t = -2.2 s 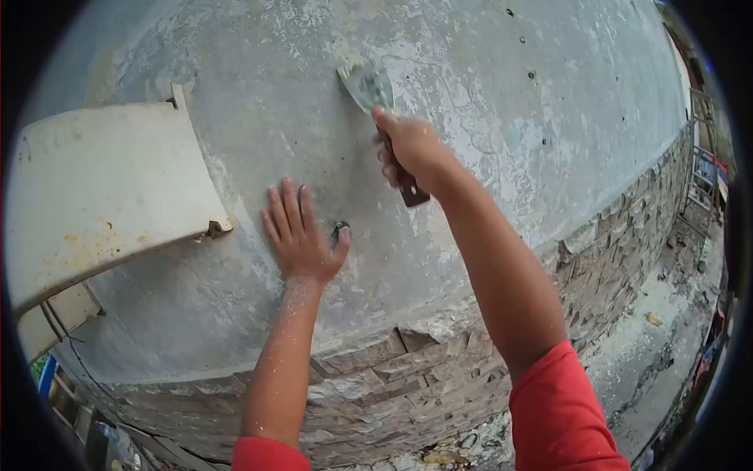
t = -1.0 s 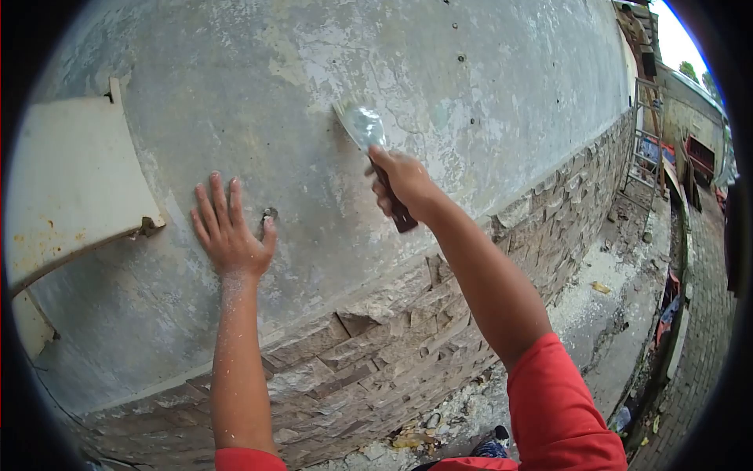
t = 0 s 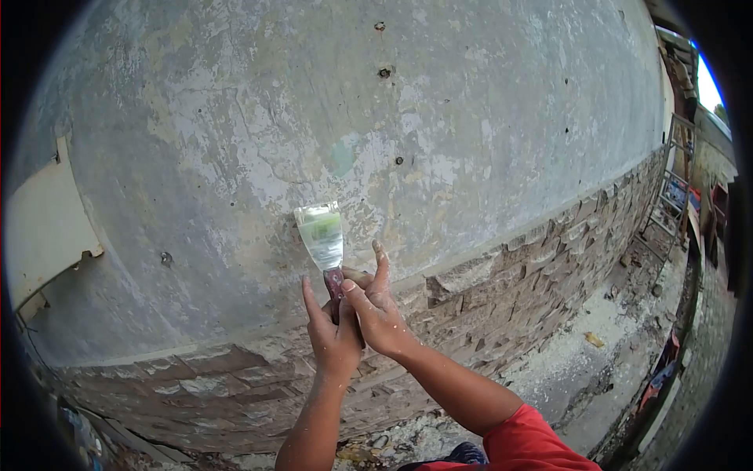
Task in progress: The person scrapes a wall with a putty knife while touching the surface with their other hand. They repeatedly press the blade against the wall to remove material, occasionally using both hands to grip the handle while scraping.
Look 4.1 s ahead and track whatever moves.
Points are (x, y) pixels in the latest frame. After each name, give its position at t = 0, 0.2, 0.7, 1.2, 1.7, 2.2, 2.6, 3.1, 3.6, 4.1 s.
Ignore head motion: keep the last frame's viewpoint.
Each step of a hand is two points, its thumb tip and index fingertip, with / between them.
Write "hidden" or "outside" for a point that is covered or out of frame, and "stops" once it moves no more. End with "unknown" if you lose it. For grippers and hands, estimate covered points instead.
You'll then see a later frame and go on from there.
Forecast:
putty knife with dark red handle: (331, 265) (332, 264) (388, 207) (391, 171) (420, 242) (432, 248) (462, 210) (467, 113) (483, 82) (489, 128)
left hand: (340, 295)/(317, 277) (339, 294)/(342, 293) (395, 219)/(406, 245) (398, 183)/(407, 208) (428, 252)/(441, 272) (441, 258)/(449, 277) (471, 219)/(476, 245) (477, 128)/(480, 154) (489, 90)/(493, 118) (499, 136)/(499, 166)
right hand: (345, 285)/(375, 249) (356, 271)/(390, 227) (459, 120)/(482, 82) (461, 119)/(482, 82) (460, 120)/(482, 83) (462, 120)/(482, 84) (497, 127)/(505, 95) (504, 125)/(518, 96) (506, 125)/(518, 96) (510, 151)/(517, 118)

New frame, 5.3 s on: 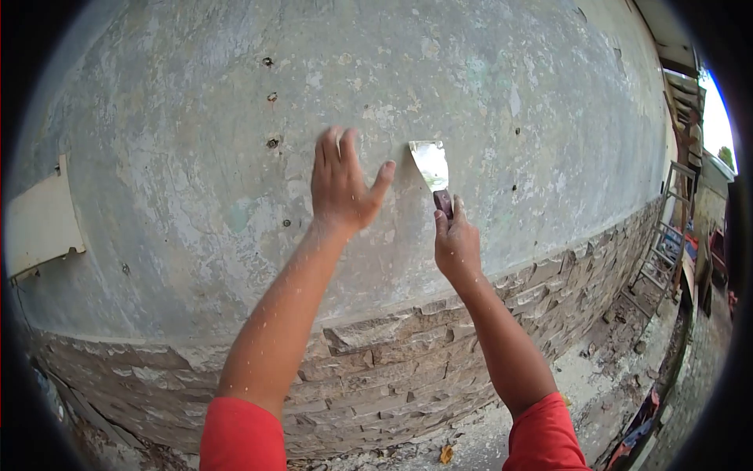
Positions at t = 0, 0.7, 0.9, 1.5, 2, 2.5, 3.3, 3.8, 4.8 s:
putty knife with dark red handle: (439, 188) (443, 180) (447, 136) (444, 162) (500, 152) (516, 131) (531, 194) (518, 175) (539, 153)
left hand: (389, 165)/(349, 129) (374, 161)/(340, 105) (374, 160)/(340, 106) unknown
right hand: (441, 210)/(448, 209) (444, 194)/(451, 188) (448, 150)/(455, 157) (446, 178)/(453, 177) (502, 164)/(502, 168) (519, 148)/(520, 153) (533, 205)/(535, 202) (521, 184)/(521, 184) (541, 164)/(541, 163)

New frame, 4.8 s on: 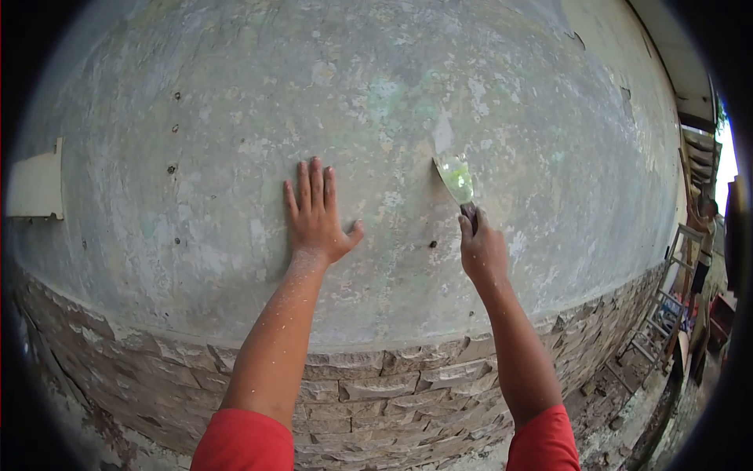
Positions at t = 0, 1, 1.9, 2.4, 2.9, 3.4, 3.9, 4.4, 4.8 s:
putty knife with dark red handle: (466, 203) (436, 149) (511, 242) (506, 286) (544, 215) (577, 171) (582, 249) (575, 289) (607, 190)
left hand: (349, 218)/(322, 166) (354, 225)/(334, 172) (468, 191)/(460, 147) (470, 195)/(463, 152) unknown
right hand: (463, 217)/(472, 216) (434, 165)/(446, 168) (510, 255)/(516, 244) (503, 299)/(510, 289) (544, 225)/(544, 225) (578, 181)/(576, 181) (582, 256)/(581, 253) (576, 295)/(577, 292) (608, 196)/(603, 201)

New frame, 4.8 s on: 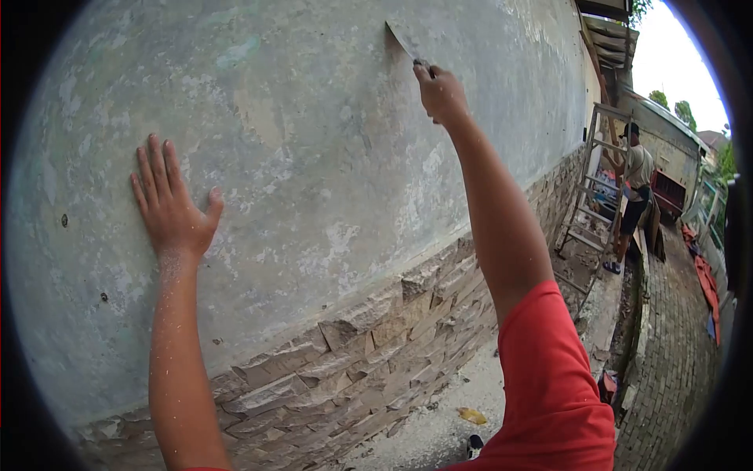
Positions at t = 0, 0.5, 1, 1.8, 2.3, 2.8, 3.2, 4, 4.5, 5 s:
putty knife with dark red handle: (416, 59) (448, 204) (470, 188) (465, 197) (451, 163) (440, 129) (434, 50) (427, 150) (434, 99) (444, 74)
left hand: (205, 184)/(166, 137) (384, 156)/(367, 110) (400, 155)/(397, 113) (431, 194)/(417, 161) (451, 175)/(456, 182) (446, 138)/(451, 159) (432, 54)/(437, 79) (431, 157)/(439, 178) (433, 103)/(440, 126) (441, 76)/(446, 101)
right hand: (417, 68)/(419, 80) (453, 220)/(456, 205) (474, 199)/(475, 189) (470, 207)/(468, 202) (467, 186)/(470, 165) (472, 142)/(480, 122) (470, 160)/(472, 137) (462, 199)/(463, 174) (459, 239)/(456, 216) (461, 244)/(457, 219)

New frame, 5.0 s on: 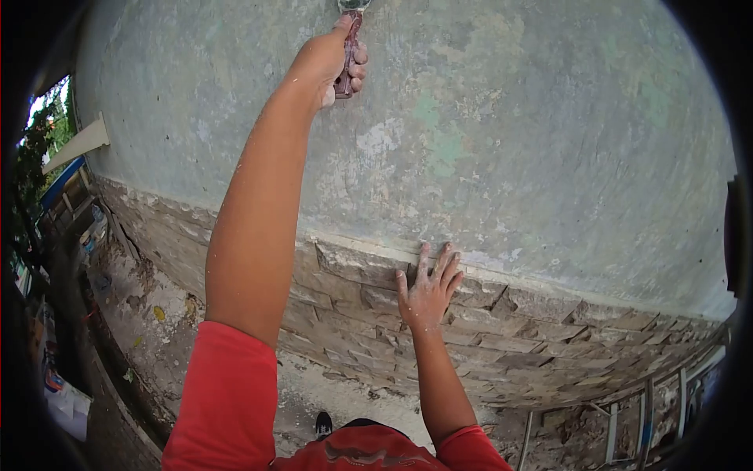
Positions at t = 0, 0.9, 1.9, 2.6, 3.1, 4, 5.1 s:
putty knife with dark red handle: (352, 16) (233, 173) (154, 129) (142, 135) (137, 129) (146, 155) (137, 138)
left hand: (345, 21)/(361, 56) (229, 180)/(241, 203) (155, 140)/(152, 146) (141, 144)/(141, 146) (135, 139)/(137, 138) (145, 161)/(144, 166) (134, 146)/(140, 148)
right hand: (402, 270)/(427, 242) (379, 258)/(415, 247) (191, 175)/(208, 160) (150, 176)/(156, 163) (150, 161)/(153, 145) unknown

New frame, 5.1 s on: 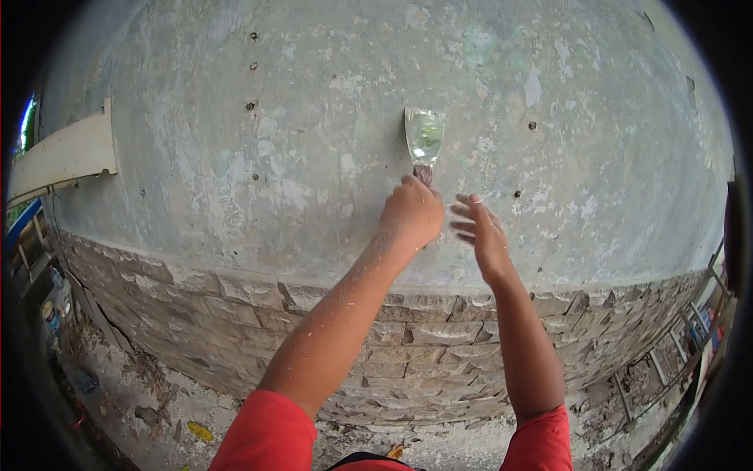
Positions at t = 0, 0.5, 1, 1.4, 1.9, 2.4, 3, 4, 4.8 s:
putty knife with dark red handle: (422, 166) (409, 173) (383, 214) (316, 78) (304, 108) (323, 173) (430, 225) (551, 111) (610, 214)
left hand: (432, 185)/(412, 191) (392, 223)/(378, 224) (214, 116)/(197, 91) (212, 117)/(194, 89) (211, 120)/(199, 86) (226, 124)/(211, 86) (363, 130)/(339, 76) (489, 71)/(489, 37) (593, 137)/(596, 107)
right hand: (471, 198)/(457, 200) (405, 184)/(397, 191) (372, 227)/(391, 224) (305, 87)/(330, 104) (291, 116)/(316, 132) (311, 179)/(332, 191) (423, 231)/(437, 242) (551, 120)/(557, 135) (609, 223)/(612, 220)

